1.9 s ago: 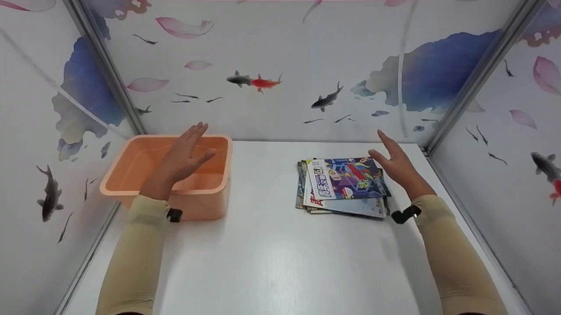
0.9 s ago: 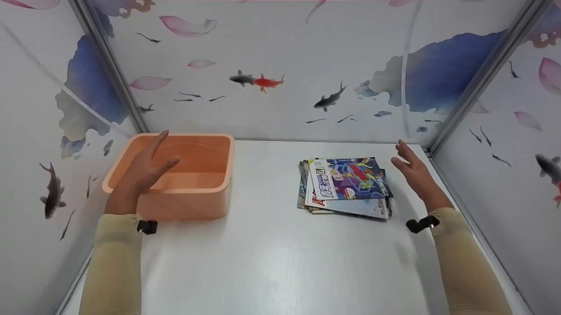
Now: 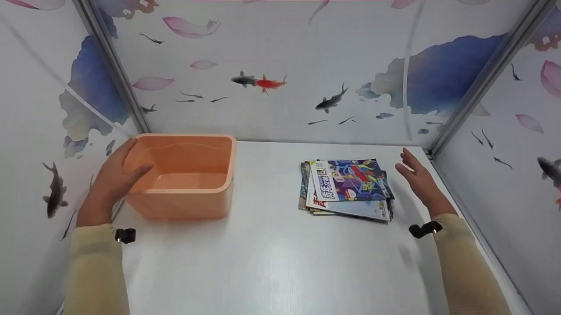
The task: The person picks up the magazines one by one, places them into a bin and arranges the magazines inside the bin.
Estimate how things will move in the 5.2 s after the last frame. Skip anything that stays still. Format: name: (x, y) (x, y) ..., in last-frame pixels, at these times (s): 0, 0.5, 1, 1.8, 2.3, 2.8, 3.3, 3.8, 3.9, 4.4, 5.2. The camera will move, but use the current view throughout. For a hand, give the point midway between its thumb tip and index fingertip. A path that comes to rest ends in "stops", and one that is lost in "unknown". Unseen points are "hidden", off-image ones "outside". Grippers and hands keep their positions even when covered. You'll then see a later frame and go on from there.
left hand: (149, 152) (142, 161) (141, 168) stops

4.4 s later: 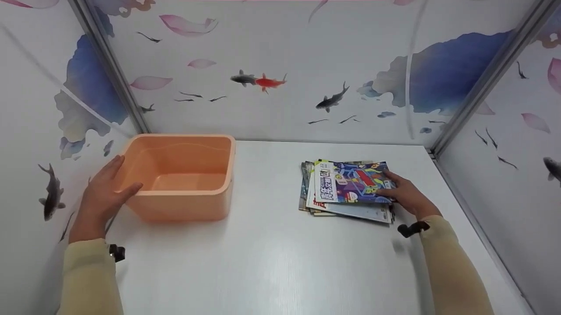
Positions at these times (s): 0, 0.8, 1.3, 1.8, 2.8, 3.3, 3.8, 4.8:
purple illustrated magazine: (353, 182) (350, 170) (345, 158) (333, 151) (295, 145) (275, 145) (255, 145) (211, 146)
right hand: (383, 180) (381, 171) (376, 164) (366, 156) (332, 148) (313, 146) (295, 145) (250, 142)

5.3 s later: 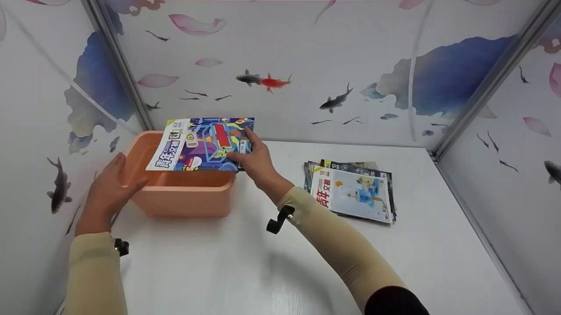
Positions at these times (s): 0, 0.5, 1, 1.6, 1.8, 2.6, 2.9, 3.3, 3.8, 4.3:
purple illustrated magazine: (202, 144) (193, 147) (186, 152) (181, 155) (182, 156) (184, 162) (184, 163) (195, 178) stops
right hand: (241, 140) (230, 142) (220, 144) (211, 145) (209, 145) (204, 150) (202, 150) (200, 147) (201, 150) (228, 157)

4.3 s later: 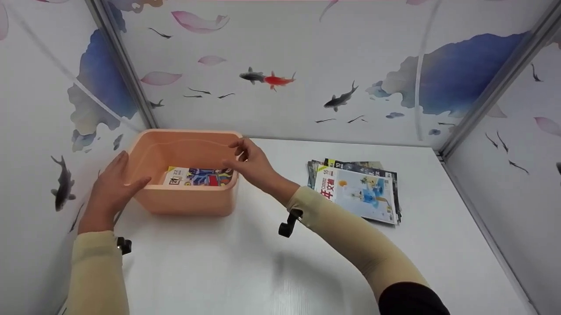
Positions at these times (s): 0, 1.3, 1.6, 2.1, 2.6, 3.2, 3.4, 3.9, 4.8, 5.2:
right hand: (230, 156) (299, 170) (309, 170) (327, 172) (342, 175) (364, 180) (371, 181) (384, 187) (385, 193) (388, 193)

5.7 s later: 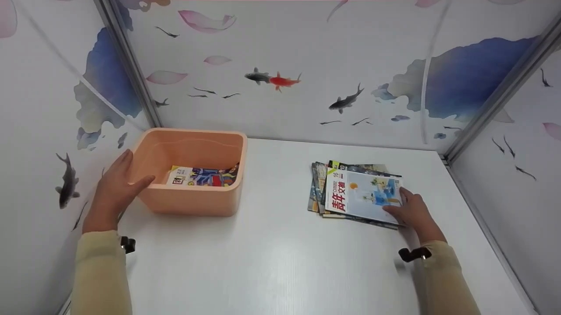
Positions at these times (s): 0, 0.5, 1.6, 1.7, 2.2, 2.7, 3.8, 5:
pale blue magazine with red title: (364, 196) (364, 197) (362, 196) (361, 195) (358, 186) (355, 176) (330, 161) (297, 152)
right hand: (396, 198) (396, 197) (394, 193) (394, 192) (392, 187) (390, 178) (365, 161) (333, 149)

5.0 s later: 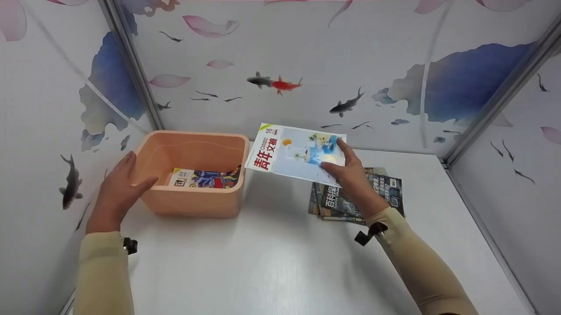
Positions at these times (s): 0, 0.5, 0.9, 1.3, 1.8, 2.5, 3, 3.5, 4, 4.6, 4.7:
pale blue magazine with red title: (298, 154) (285, 148) (274, 144) (259, 144) (240, 145) (221, 145) (208, 149) (199, 151) (194, 154) (187, 156) (186, 157)
right hand: (333, 152) (323, 146) (313, 142) (298, 141) (279, 140) (260, 140) (246, 142) (237, 145) (229, 146) (221, 147) (220, 147)

